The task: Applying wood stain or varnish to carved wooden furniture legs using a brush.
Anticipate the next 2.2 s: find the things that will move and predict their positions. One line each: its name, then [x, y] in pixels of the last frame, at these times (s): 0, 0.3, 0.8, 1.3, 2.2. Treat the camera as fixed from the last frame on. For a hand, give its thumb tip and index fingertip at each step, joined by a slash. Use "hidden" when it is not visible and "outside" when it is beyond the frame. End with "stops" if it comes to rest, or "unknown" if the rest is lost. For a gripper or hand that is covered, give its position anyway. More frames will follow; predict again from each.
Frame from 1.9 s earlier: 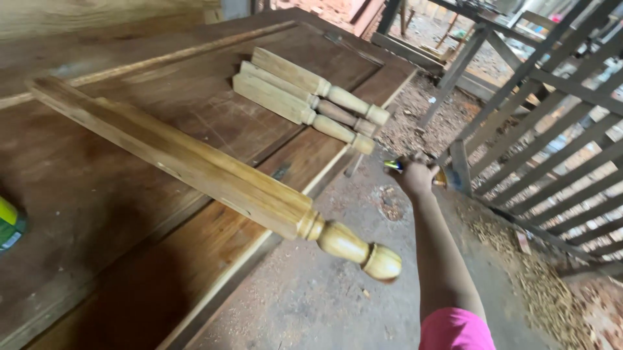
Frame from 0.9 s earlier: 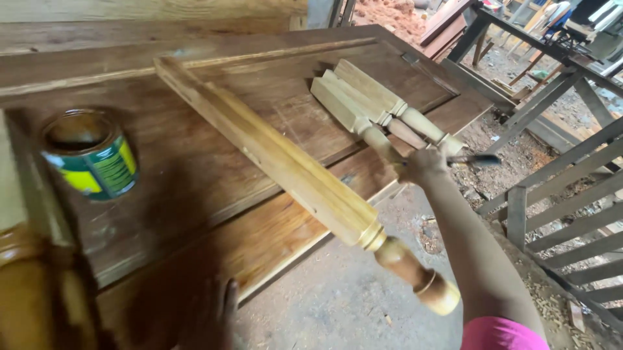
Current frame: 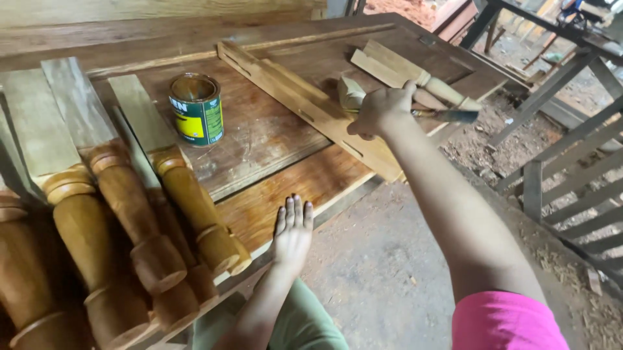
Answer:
blue-handled paintbrush: [426, 114] [421, 155] [411, 192] [393, 232] [364, 253]
short pale turned wooden leg: [356, 100] [357, 109] [360, 111] [369, 134] [300, 168]
left hand: [304, 222]/[305, 201] [302, 220]/[304, 198] [302, 219]/[304, 197] [300, 219]/[302, 199] [335, 226]/[321, 203]
right hand: [362, 136]/[376, 130] [361, 160]/[378, 150] [365, 186]/[387, 182] [377, 214]/[376, 216] [347, 243]/[346, 242]

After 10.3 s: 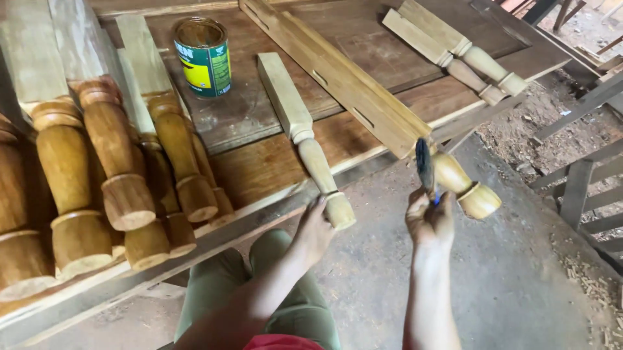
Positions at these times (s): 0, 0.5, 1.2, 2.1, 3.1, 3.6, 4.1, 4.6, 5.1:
blue-handled paintbrush: [429, 182] [406, 220] [339, 177] [328, 193] [350, 165] [359, 164] [348, 167] [343, 171] [327, 166]
short pale turned wooden leg: [303, 136] [292, 157] [284, 161] [285, 163] [288, 173] [289, 171] [288, 174] [292, 183] [293, 187]
left hand: [320, 200]/[333, 196] [293, 232]/[310, 232] [269, 268]/[235, 241] [259, 271]/[232, 239] [243, 271]/[240, 250] [249, 274]/[238, 250] [244, 283]/[220, 248] [254, 291]/[231, 253] [263, 296]/[238, 263]
right hand: [449, 193]/[433, 186] [429, 226]/[409, 221] [356, 170]/[362, 164] [346, 179]/[354, 170] [361, 156]/[370, 151] [370, 154]/[380, 149] [362, 154]/[370, 151] [354, 159]/[364, 151] [330, 156]/[345, 152]

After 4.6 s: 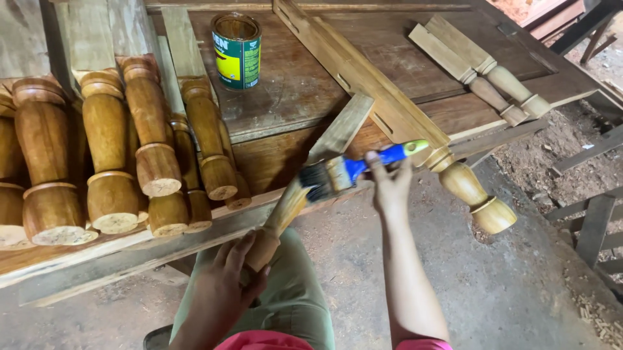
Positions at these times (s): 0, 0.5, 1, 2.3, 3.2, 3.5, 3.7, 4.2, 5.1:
blue-handled paintbrush: [360, 167] [346, 160] [359, 178] [354, 219] [318, 264] [377, 229] [353, 209] [351, 207] [396, 178]
left hand: [266, 270]/[249, 231] [274, 277]/[253, 242] [281, 281]/[261, 245] [269, 271]/[255, 243] [260, 264]/[253, 247] [259, 262]/[241, 229] [263, 267]/[246, 229] [267, 273]/[251, 235] [274, 286]/[257, 250]
right hand: [372, 156]/[382, 151] [350, 151]/[364, 149] [370, 165]/[383, 162] [344, 223]/[350, 222] [309, 269]/[317, 265] [371, 240]/[380, 235] [362, 210]/[369, 202] [359, 201]/[367, 197] [388, 174]/[398, 170]

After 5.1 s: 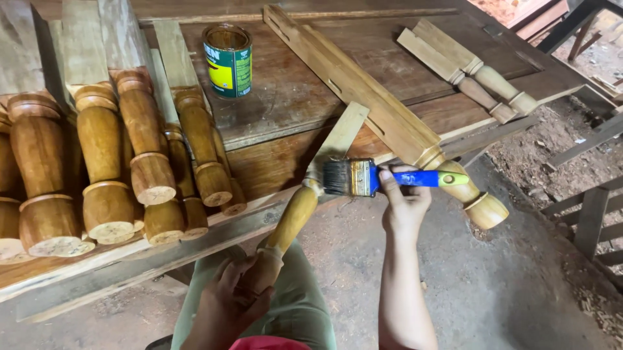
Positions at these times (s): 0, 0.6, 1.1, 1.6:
blue-handled paintbrush: [389, 178] [379, 222] [389, 213] [370, 228]
left hand: [270, 291]/[252, 256] [285, 296]/[265, 262] [289, 299]/[281, 269] [275, 297]/[275, 270]
right hand: [381, 174]/[391, 170] [380, 220]/[387, 220] [386, 214]/[397, 213] [370, 228]/[380, 226]

